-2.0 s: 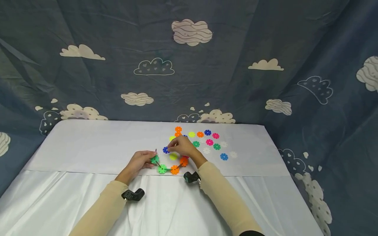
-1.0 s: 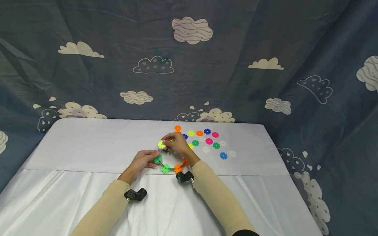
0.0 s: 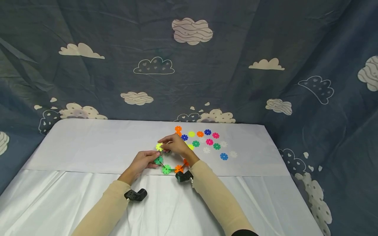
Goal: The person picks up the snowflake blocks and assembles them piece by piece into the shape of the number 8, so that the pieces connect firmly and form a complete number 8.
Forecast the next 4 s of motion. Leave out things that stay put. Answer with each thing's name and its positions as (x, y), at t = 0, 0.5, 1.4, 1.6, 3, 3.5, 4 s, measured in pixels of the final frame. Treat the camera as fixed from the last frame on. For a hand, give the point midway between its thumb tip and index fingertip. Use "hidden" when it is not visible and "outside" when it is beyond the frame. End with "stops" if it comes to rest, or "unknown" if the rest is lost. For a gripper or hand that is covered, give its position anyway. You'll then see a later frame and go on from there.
multicolored snowflake block chain: (167, 170) (165, 172) (172, 172) (173, 173) (175, 173) (174, 175) (172, 175)
yellow snowflake block: (159, 147) (159, 148) (159, 153) (161, 153) (163, 153) (162, 156) (160, 157)
right hand: (165, 144) (165, 146) (165, 149) (174, 146) (174, 147) (171, 148) (169, 150)

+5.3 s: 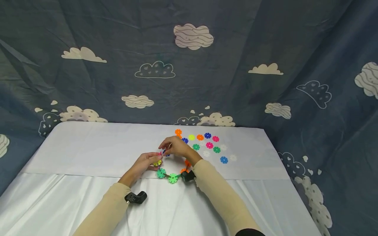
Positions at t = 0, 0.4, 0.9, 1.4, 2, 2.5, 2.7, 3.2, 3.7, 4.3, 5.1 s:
green snowflake block: hidden hidden hidden hidden hidden hidden (179, 154) (179, 152) (171, 150) (170, 149) (168, 151)
right hand: (167, 151) (172, 152) (171, 146) (169, 146) (167, 148) (167, 149) (174, 144) (184, 151) (179, 148) (177, 148) (175, 149)

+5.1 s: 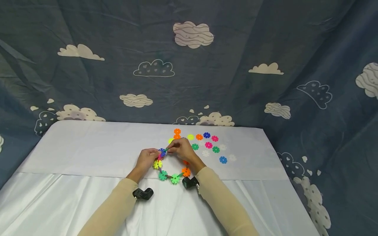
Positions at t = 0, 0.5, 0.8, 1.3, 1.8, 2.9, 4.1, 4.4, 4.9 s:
yellow snowflake block: (158, 165) (157, 168) (157, 169) (157, 168) (156, 169) (155, 175) stops
pink snowflake block: (160, 158) (158, 162) (158, 163) (157, 162) (157, 163) (155, 168) stops
dark blue snowflake block: (162, 152) (160, 158) (159, 158) (159, 159) (159, 159) (155, 162) stops
green snowflake block: (167, 151) (164, 152) (164, 151) (164, 152) (163, 153) (159, 157) stops
white snowflake block: (172, 148) (172, 148) (172, 148) (169, 148) (167, 149) (163, 153) stops
yellow snowflake block: (188, 150) (188, 150) (188, 150) (188, 150) (188, 150) (188, 150) (169, 151) stops
right hand: (173, 149) (181, 143) (178, 148) (175, 144) (173, 145) (192, 148) (175, 151) stops

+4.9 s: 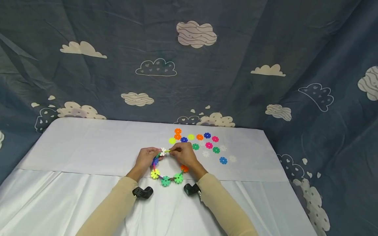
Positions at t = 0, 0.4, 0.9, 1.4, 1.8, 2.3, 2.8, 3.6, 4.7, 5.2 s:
green snowflake block: (196, 147) (196, 147) (196, 147) (196, 147) (196, 146) (196, 146) (190, 147) (172, 150) stops
right hand: (175, 151) (174, 151) (173, 150) (188, 147) (194, 149) (200, 146) (195, 144) (178, 147) (177, 148) (191, 140)

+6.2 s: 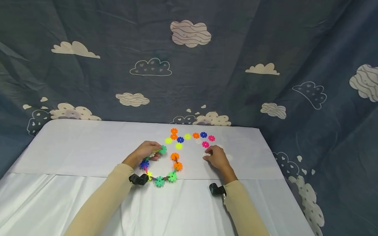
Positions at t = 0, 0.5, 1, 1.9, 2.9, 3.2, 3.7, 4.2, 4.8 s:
multicolored snowflake block chain: (172, 177) (177, 173) (177, 174) (178, 174) (177, 175) (176, 176) (176, 176) (180, 171) (181, 171)
yellow snowflake block: (149, 176) (153, 178) (154, 178) (153, 178) (153, 179) (152, 178) (152, 178) (159, 179) (158, 179)
pink snowflake block: (146, 170) (150, 173) (151, 172) (151, 172) (150, 173) (149, 173) (149, 173) (154, 174) (154, 174)
white snowflake block: hidden (191, 147) (171, 146) stops
right hand: (210, 155) (194, 147) (178, 145) (179, 146) (178, 147) stops

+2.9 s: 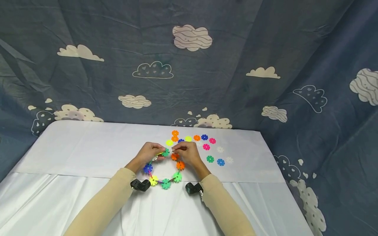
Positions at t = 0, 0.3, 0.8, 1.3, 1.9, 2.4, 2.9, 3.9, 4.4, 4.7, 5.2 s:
multicolored snowflake block chain: (177, 177) (176, 178) (176, 178) (181, 173) (181, 173) (183, 171) (181, 173) (179, 175) stops
yellow snowflake block: (154, 180) (153, 180) (153, 180) (159, 181) (159, 181) (161, 181) (159, 181) (155, 180) stops

